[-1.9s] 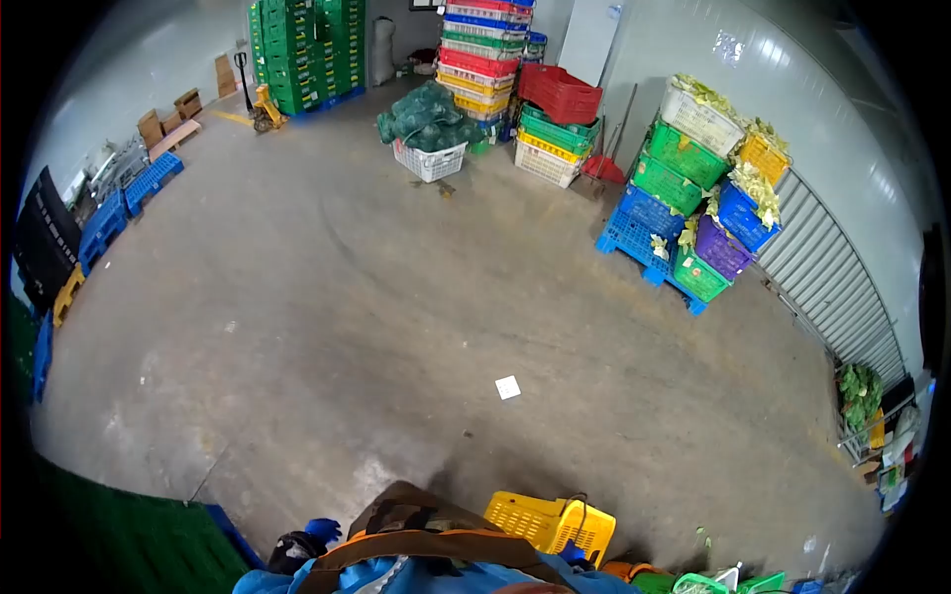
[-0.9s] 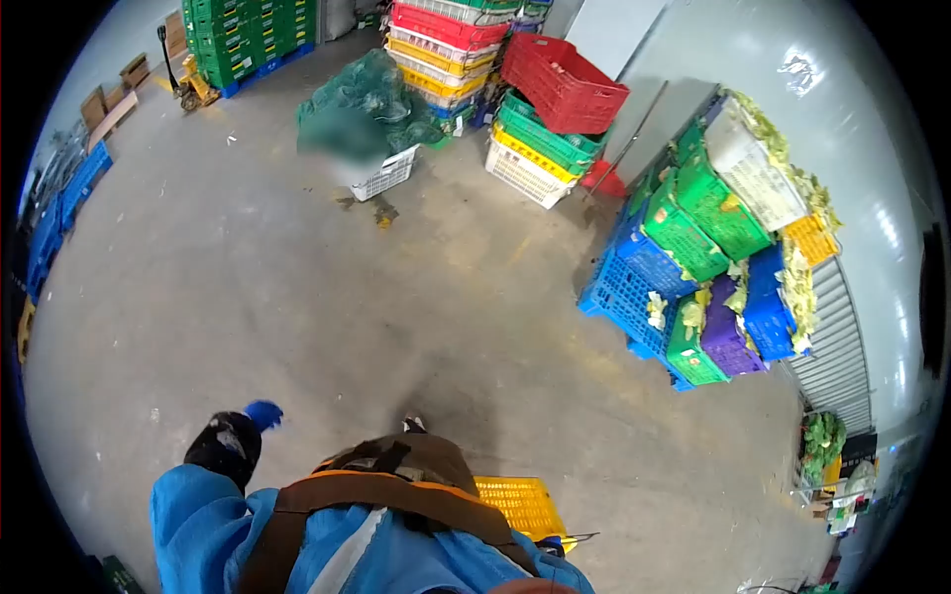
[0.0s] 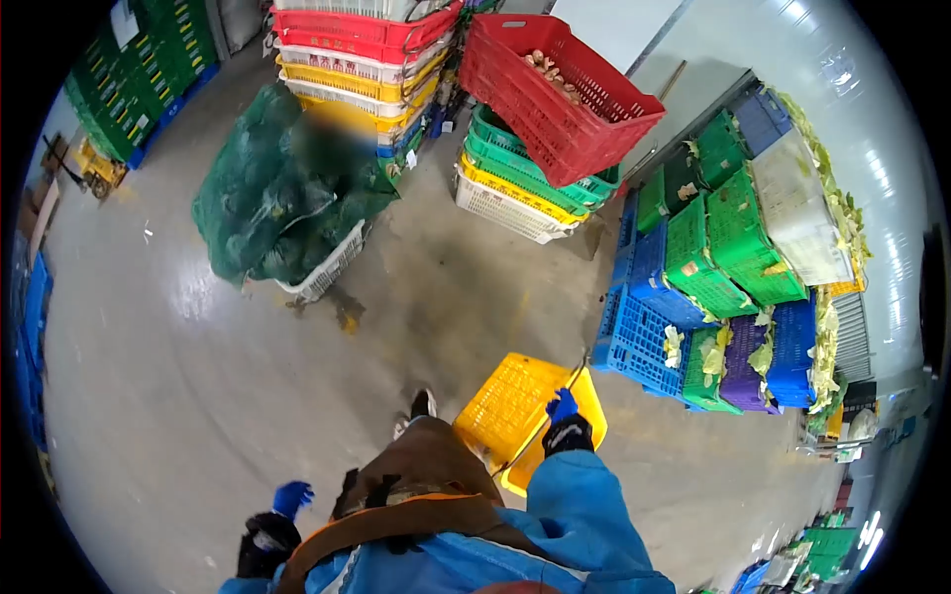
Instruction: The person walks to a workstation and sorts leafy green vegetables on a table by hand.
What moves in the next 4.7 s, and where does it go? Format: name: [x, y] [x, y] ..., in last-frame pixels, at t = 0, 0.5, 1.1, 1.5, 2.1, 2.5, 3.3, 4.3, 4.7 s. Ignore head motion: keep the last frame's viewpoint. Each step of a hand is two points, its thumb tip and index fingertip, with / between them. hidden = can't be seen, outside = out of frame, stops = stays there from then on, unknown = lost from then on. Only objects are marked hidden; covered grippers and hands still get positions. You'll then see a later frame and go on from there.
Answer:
yellow plastic crate: [528, 420] [501, 307] [487, 304] stops
left hand: [301, 484]/[308, 487] [281, 404]/[286, 411] [358, 307]/[354, 314] [444, 357]/[437, 355] [555, 574]/[549, 569] [597, 585]/[595, 581] outside outside outside
right hand: [562, 387]/[556, 390] [475, 234]/[477, 238] [451, 455]/[447, 459] [390, 563]/[387, 559] outside outside outside outside unknown

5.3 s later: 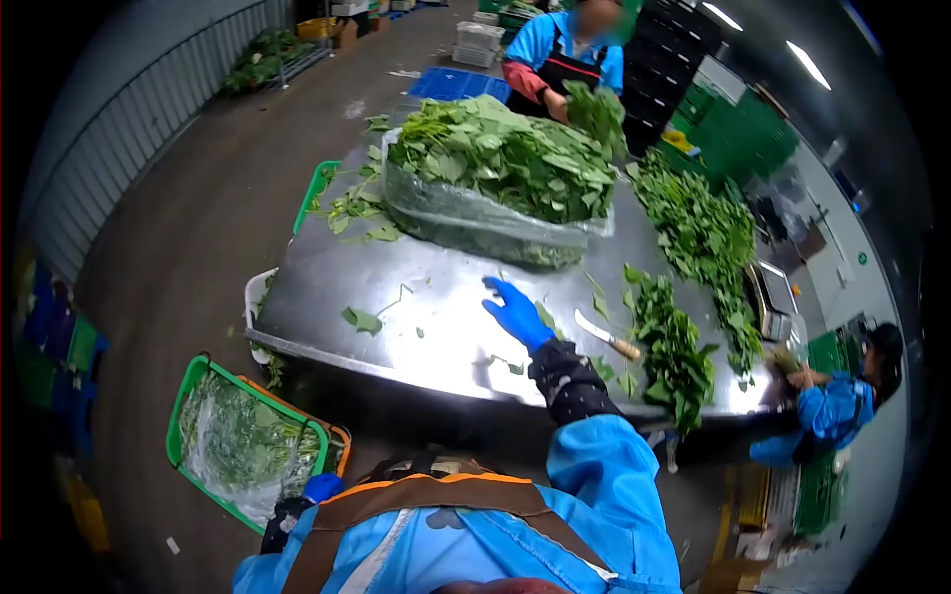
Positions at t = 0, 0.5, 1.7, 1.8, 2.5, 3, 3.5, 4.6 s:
clear plastic bag of leafy greens: [498, 181] [492, 181] [484, 196] stops
large bunch of leafy greens: hidden hidden [401, 140] [396, 148] [413, 170] [367, 231] [393, 252] [379, 283]
left hand: [340, 482]/[340, 488] [341, 454]/[343, 459] [401, 146]/[408, 151] [390, 156]/[397, 159] [389, 161]/[405, 163] [355, 208]/[367, 207] [369, 248]/[377, 249] [381, 303]/[392, 259]
right hand: [485, 302]/[488, 279] [467, 264]/[466, 251] [395, 166]/[409, 154] [383, 173]/[395, 158] [430, 159]/[438, 152] [375, 234]/[376, 231] [406, 205]/[415, 193] [556, 315]/[558, 309]

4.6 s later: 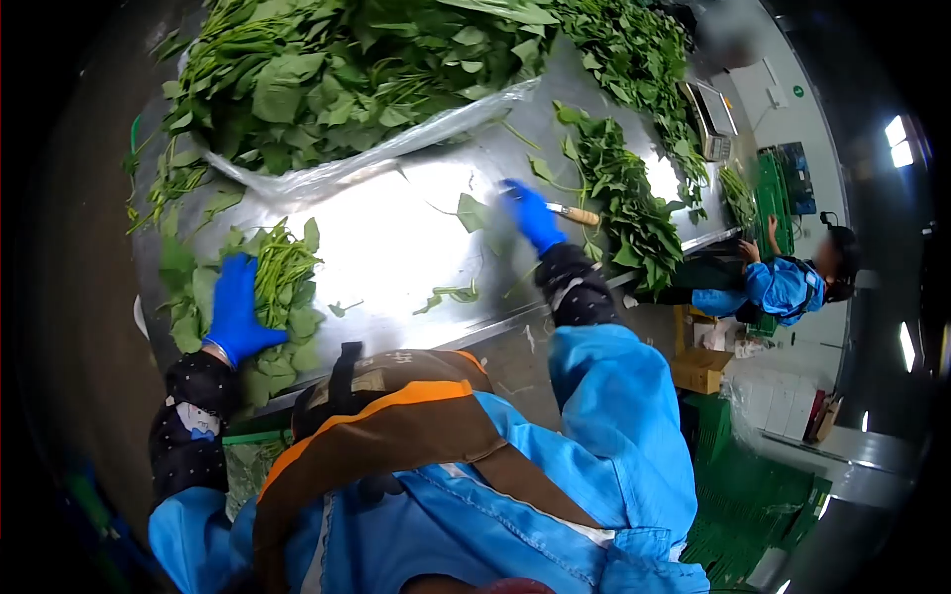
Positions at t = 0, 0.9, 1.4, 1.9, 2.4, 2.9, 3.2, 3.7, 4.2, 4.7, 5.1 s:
wooden-handled knife: [565, 211] [334, 299] [323, 277] [368, 298] [353, 296] [499, 228] [489, 233] [487, 246] stops
large bunch of leafy greens: [260, 304] [234, 309] [233, 314] [249, 345] [281, 397] [236, 405] [295, 265] [282, 279] stops
small bundle of leafy stems: hidden hidden hidden hidden hidden hidden hidden hidden [358, 196] [302, 214] [285, 266]
left hand: [279, 328]/[254, 259] [281, 315]/[246, 270] [280, 313]/[251, 273] [258, 311]/[241, 276] [263, 368]/[288, 317] [286, 376]/[304, 286] [274, 311]/[307, 268] [285, 308]/[258, 269] [343, 274]/[355, 271] [343, 251]/[349, 266] [352, 275]/[374, 269]
right hand: [497, 210]/[495, 200] [334, 303]/[336, 288] [326, 291]/[330, 286] [361, 307]/[363, 293] [352, 305]/[349, 289] [497, 242]/[504, 237] [515, 258]/[525, 235] [370, 272]/[366, 260] [419, 255]/[410, 250] [463, 262]/[444, 245] [391, 263]/[381, 266]

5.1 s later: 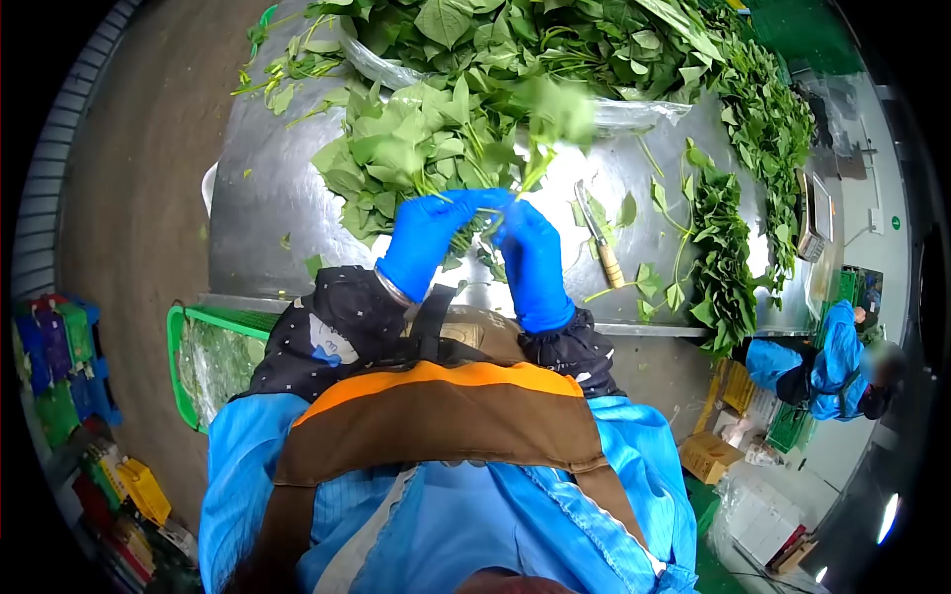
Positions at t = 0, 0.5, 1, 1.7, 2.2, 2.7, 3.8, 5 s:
small bundle of leafy stems: [409, 163] [334, 198] [334, 191] [324, 172] [381, 153] [378, 159] [331, 228] [384, 150]
left hand: [476, 201]/[497, 206] [384, 203]/[427, 200] [368, 203]/[390, 200] [362, 193]/[390, 184] [441, 185]/[453, 180] [438, 190]/[438, 203] [360, 249]/[370, 245] [444, 193]/[442, 202]
right hand: [517, 209]/[504, 207] [432, 263]/[438, 250] [498, 244]/[489, 247] [543, 185]/[523, 184] [494, 235]/[468, 248] [470, 231]/[476, 218] [538, 232]/[533, 220] [481, 264]/[471, 272]

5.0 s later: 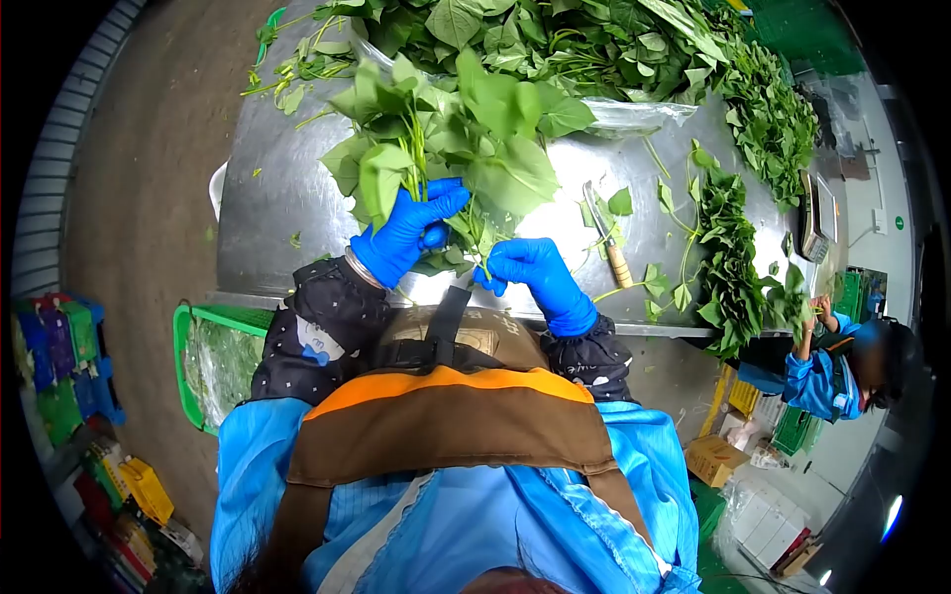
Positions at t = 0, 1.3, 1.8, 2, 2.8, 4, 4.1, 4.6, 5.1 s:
small bundle of leafy stems: [398, 148] [341, 159] [324, 157] [350, 161] [363, 184] [339, 143] [332, 138] [365, 152] [269, 133]
left hand: [458, 191]/[455, 200] [408, 174]/[424, 164] [392, 174]/[397, 182] [418, 190]/[428, 190] [420, 217]/[435, 204] [413, 169]/[434, 175] [413, 173]/[425, 179] [436, 200]/[441, 207] [327, 140]/[354, 133]
right hand: [494, 262]/[484, 270] [681, 237]/[647, 168] [556, 202]/[576, 166] [450, 252]/[464, 221] [494, 229]/[500, 218] [505, 236]/[499, 212] [495, 240]/[485, 219] [455, 212]/[441, 198] [677, 234]/[640, 187]

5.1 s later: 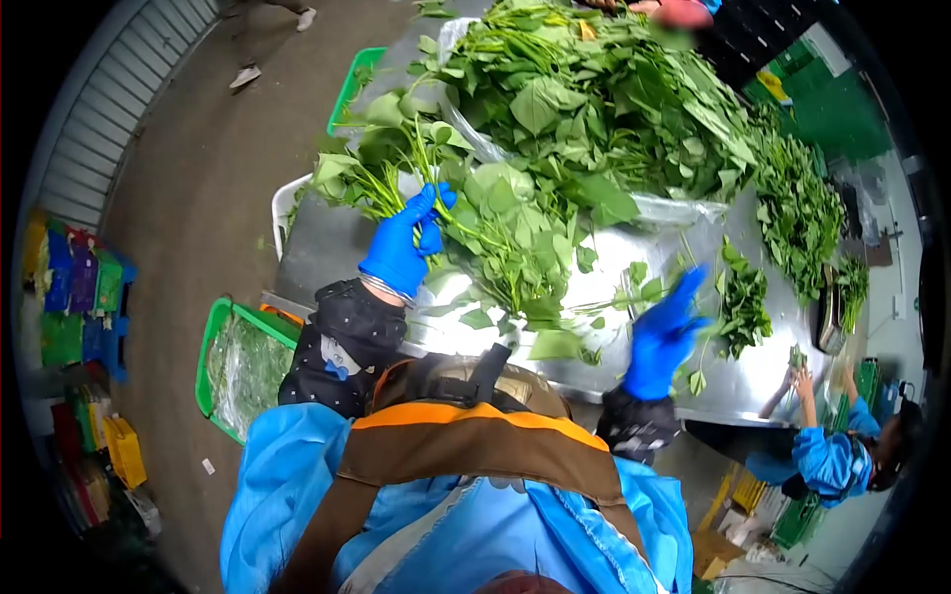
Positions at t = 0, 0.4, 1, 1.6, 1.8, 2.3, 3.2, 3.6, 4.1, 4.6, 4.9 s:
small bundle of leafy stems: [379, 171] [433, 203] [460, 224] [470, 240] [400, 225] [394, 281] [337, 254] [323, 229] [373, 233] [351, 219] [387, 236]
left hand: [427, 192]/[448, 192] [488, 239]/[499, 248] [487, 263]/[509, 274] [488, 277]/[509, 293] [432, 242]/[454, 251] [420, 303]/[432, 318] [383, 273]/[398, 264] [366, 252]/[376, 234] [411, 269]/[403, 274] [388, 266]/[383, 276] [421, 293]/[422, 295]
right hand: [693, 312]/[667, 273] [526, 304]/[539, 271] [514, 290]/[506, 285] [519, 265]/[505, 266] [557, 279]/[545, 269] [513, 292]/[538, 248] [569, 267]/[555, 265] [596, 292]/[592, 276] [433, 283]/[427, 278] [489, 264]/[487, 263] [441, 280]/[434, 289]

